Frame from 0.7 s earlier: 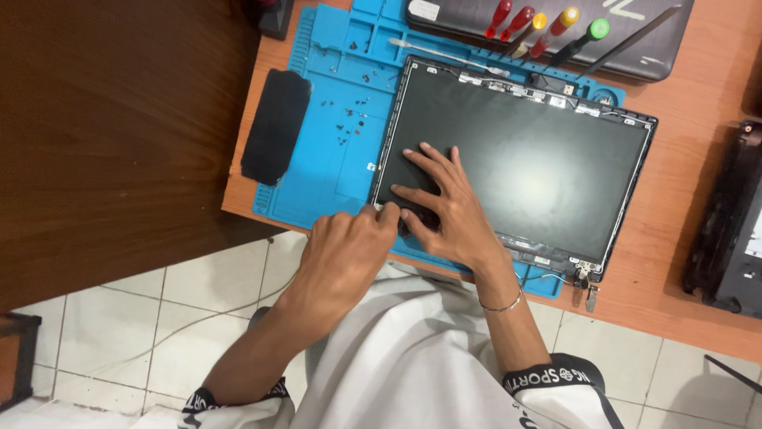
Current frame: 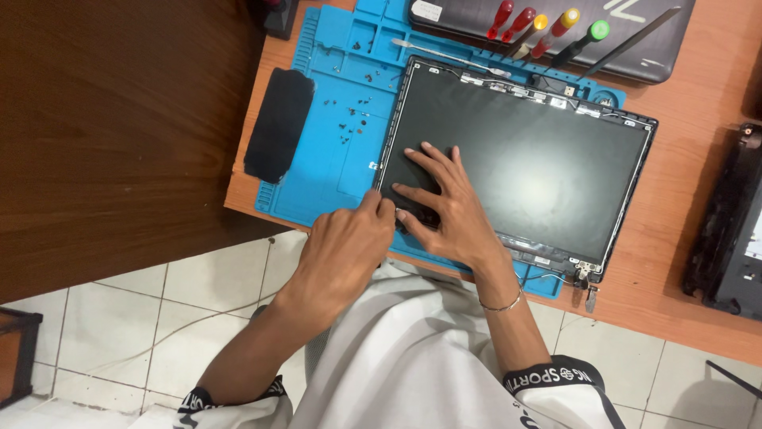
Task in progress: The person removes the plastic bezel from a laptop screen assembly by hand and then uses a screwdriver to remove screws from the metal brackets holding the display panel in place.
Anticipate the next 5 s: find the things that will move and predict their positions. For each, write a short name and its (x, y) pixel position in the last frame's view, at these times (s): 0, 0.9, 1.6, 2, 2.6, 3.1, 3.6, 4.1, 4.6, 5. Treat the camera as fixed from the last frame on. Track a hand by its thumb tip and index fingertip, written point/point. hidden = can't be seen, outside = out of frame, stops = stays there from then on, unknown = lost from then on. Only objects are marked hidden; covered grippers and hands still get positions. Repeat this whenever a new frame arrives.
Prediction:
yellow-green screwdriver: hidden hidden hidden hidden hidden (342, 181) (329, 159) (323, 159) stops
left hand: (368, 231)/(371, 220) (362, 236)/(365, 227) (360, 235)/(367, 221) (380, 227)/(366, 221) (358, 233)/(360, 219) (332, 194)/(323, 188) (314, 175)/(318, 159) (311, 172)/(312, 158) stops
right hand: (403, 217)/(396, 192) (403, 218)/(396, 193) (406, 217)/(397, 192) (405, 216)/(396, 192) (404, 211)/(395, 189) (397, 199)/(391, 171) (375, 181)/(367, 146) (372, 179)/(365, 149) stops

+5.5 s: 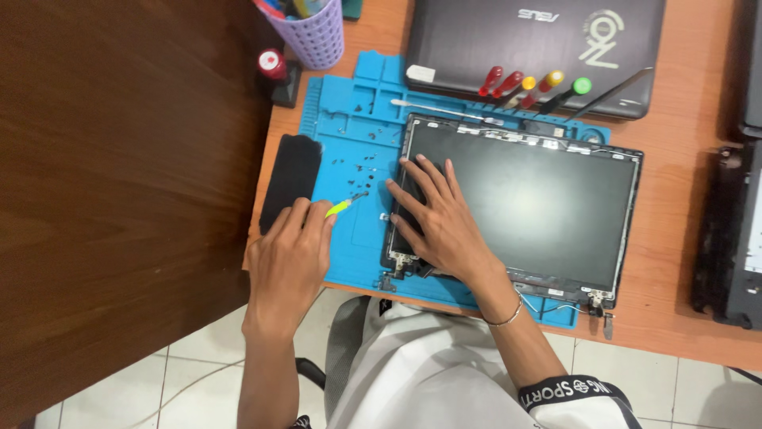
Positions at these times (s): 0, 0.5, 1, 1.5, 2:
yellow-green screwdriver: (337, 209) (420, 174) (601, 150) (659, 111) (651, 104)
left hand: (331, 220)/(324, 213) (432, 180)/(423, 167) (601, 150)/(601, 131) (667, 121)/(667, 104) (658, 117)/(657, 98)
right hand: (394, 220)/(389, 182) (471, 214)/(486, 166) (570, 205)/(608, 160) (601, 176)/(632, 131) (594, 171)/(617, 132)

